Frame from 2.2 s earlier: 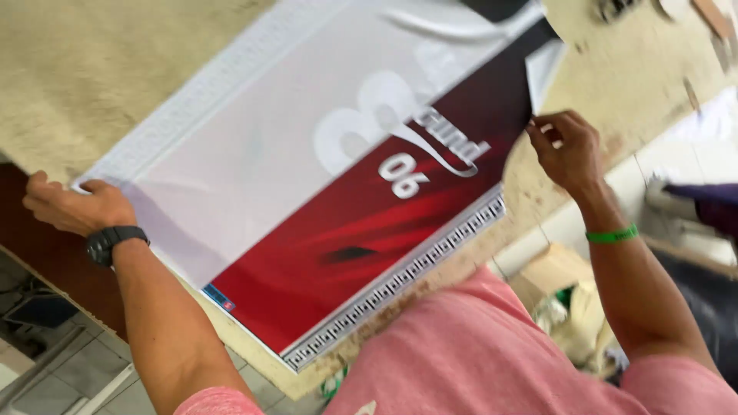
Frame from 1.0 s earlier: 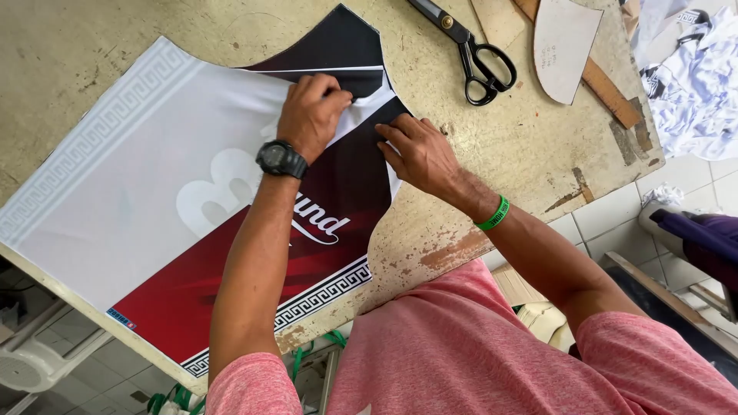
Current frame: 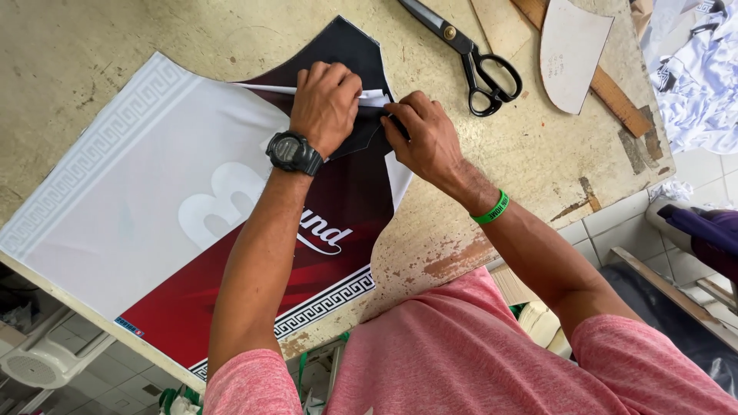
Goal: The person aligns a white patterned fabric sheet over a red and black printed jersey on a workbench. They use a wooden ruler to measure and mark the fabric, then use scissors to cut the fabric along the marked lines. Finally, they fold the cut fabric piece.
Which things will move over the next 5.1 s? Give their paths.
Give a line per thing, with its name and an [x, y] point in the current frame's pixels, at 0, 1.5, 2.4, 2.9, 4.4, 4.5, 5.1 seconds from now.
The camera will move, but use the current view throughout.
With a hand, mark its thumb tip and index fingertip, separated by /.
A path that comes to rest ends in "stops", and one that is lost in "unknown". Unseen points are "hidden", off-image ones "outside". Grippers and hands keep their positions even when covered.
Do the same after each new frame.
white patterned fabric panel: [161, 184] [165, 182] [174, 178] [176, 181] [188, 186] stops
red and black jersey panel: [254, 261] [246, 269] [244, 267] [248, 268] [269, 283] [263, 274] [252, 282]
left hand: [355, 98]/[355, 93] [353, 146]/[347, 145] [326, 43]/[326, 47] [361, 49]/[341, 49] [355, 288]/[347, 279] [302, 302]/[282, 299] [218, 374]/[204, 375]
right hand: [384, 118]/[387, 106] [407, 129]/[409, 120] [393, 141]/[400, 136] [399, 153]/[403, 145] [471, 173]/[450, 168] [457, 183]/[427, 176] [448, 183]/[432, 173]

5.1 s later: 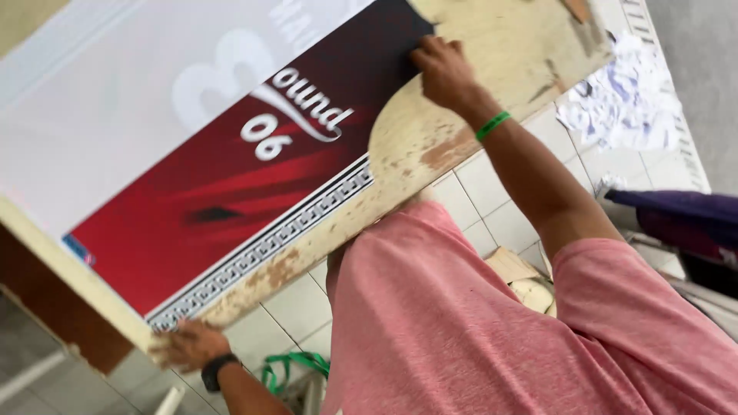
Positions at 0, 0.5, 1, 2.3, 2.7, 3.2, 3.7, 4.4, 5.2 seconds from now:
wooden ruler: outside outside [521, 56] [395, 43] [396, 45] [399, 44] [406, 60] [407, 64] [409, 66]
curved white paper template: outside outside [524, 12] [527, 6] stops
left hand: [175, 323]/[154, 336] [289, 204]/[255, 208] [435, 89]/[424, 73] outside [365, 8]/outside [381, 14]/outside [380, 19]/outside [383, 23]/[373, 2] [385, 24]/[376, 21]
right hand: [428, 72]/[415, 61] outside [559, 94]/[560, 88] [435, 94]/[435, 76] [434, 98]/[437, 75] [433, 103]/[437, 79] [447, 14]/outside outside outside

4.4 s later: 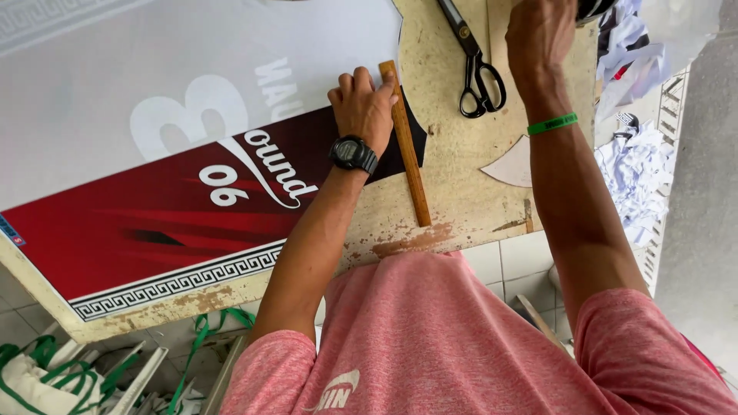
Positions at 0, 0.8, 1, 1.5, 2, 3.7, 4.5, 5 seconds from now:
wooden ruler: [406, 144] [408, 146] [407, 149] [405, 147] [406, 145] [403, 144] [392, 42] outside
black tailor's scissors: [472, 52] [472, 52] [472, 52] [469, 53] [563, 93] [535, 135] stops
orange tailor's chalk: hidden [386, 67] [434, 42] hidden hidden hidden hidden hidden
left hand: [394, 100]/[390, 77] [396, 101]/[388, 95] [392, 99]/[390, 76] [390, 97]/[390, 78] [389, 97]/[389, 77] [381, 93]/[385, 79] [283, 22]/[277, 27] [285, 29]/[271, 25]
right hand: [538, 21]/outside [398, 62]/[397, 56] [454, 34]/[441, 34] [451, 53]/[476, 46] [548, 93]/[564, 99] unknown

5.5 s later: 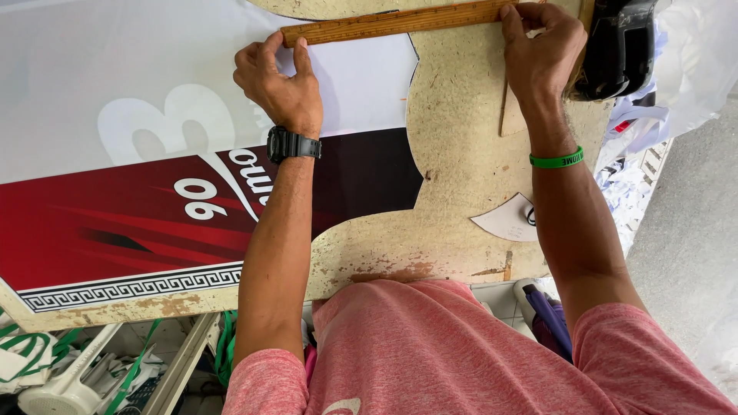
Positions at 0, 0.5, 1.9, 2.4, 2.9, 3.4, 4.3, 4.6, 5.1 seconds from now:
wooden ruler: [404, 22] [417, 21] [410, 30] [407, 28] [414, 24] [422, 23] [332, 69] stops
orange tailor's chalk: hidden hidden [337, 25] [310, 45] hidden hidden hidden hidden hidden
left hand: [296, 42]/[283, 35] [313, 41]/[299, 36] [316, 42]/[291, 41] [331, 45]/[288, 36] [329, 38]/[289, 32] [325, 43]/[307, 40] [295, 52]/[256, 21] [349, 81]/[296, 37] [346, 78]/[294, 39]
right hand: [503, 5]/[510, 10] [525, 0]/[524, 12] [341, 36]/[356, 45] [316, 34]/[322, 34] unknown

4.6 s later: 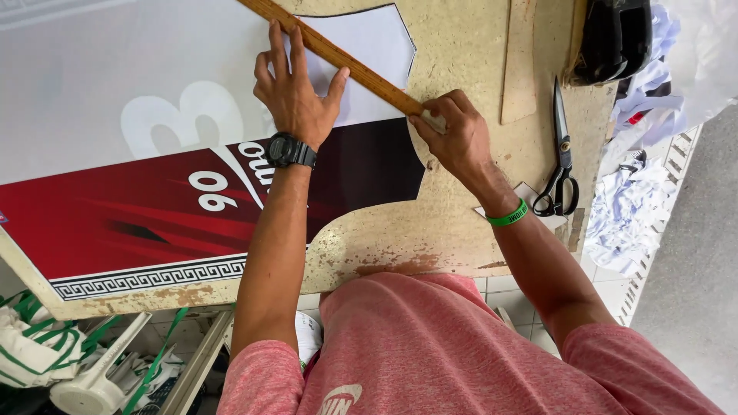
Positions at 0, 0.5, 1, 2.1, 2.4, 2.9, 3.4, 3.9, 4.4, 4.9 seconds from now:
wooden ruler: [334, 55] [331, 55] [325, 53] [360, 51] [362, 52] [367, 46] [356, 44] [358, 47] [337, 32] [491, 46]
orange tailor's chalk: hidden hidden hidden [302, 20] [303, 21] [425, 92] [388, 78] [427, 94] hidden hidden
left hand: [346, 69]/[294, 26] [343, 66]/[292, 28] [357, 73]/[289, 30] [364, 68]/[293, 24] [367, 69]/[295, 26] [363, 68]/[294, 26] [400, 85]/[322, 44] [396, 87]/[321, 42] [381, 70]/[321, 37] [332, 181]/[321, 168]
right hand: [411, 119]/[425, 110] [409, 117]/[424, 108] [409, 117]/[422, 106] [305, 16]/[321, 27] [304, 18]/[323, 29] [426, 98]/[421, 88] [395, 80]/[387, 70] [438, 92]/[419, 85] [405, 102]/[411, 101] [512, 142]/[521, 147]

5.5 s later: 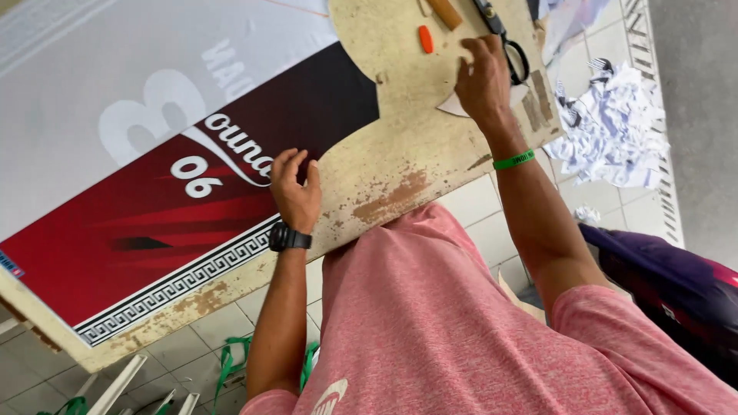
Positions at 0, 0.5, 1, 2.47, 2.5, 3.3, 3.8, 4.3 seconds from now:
white patterned fabric panel: [121, 92] [121, 92] [121, 92] [156, 116] [156, 117] stops
black tailor's scissors: [498, 30] [504, 38] [490, 44] [395, 39] [394, 40] [387, 39] [380, 32] [377, 35]
left hand: [313, 160]/[307, 149] [328, 52]/[333, 55] [328, 47]/[332, 43] [310, 35]/[311, 28] [312, 36]/[313, 29] [327, 39]/[326, 34] stops
right hand: [463, 64]/[465, 43] [518, 84]/[521, 50] [503, 70]/[498, 48] [418, 45]/[422, 46] [416, 45]/[420, 46] [407, 51]/[412, 42] [397, 49]/[403, 36] [393, 48]/[401, 39]

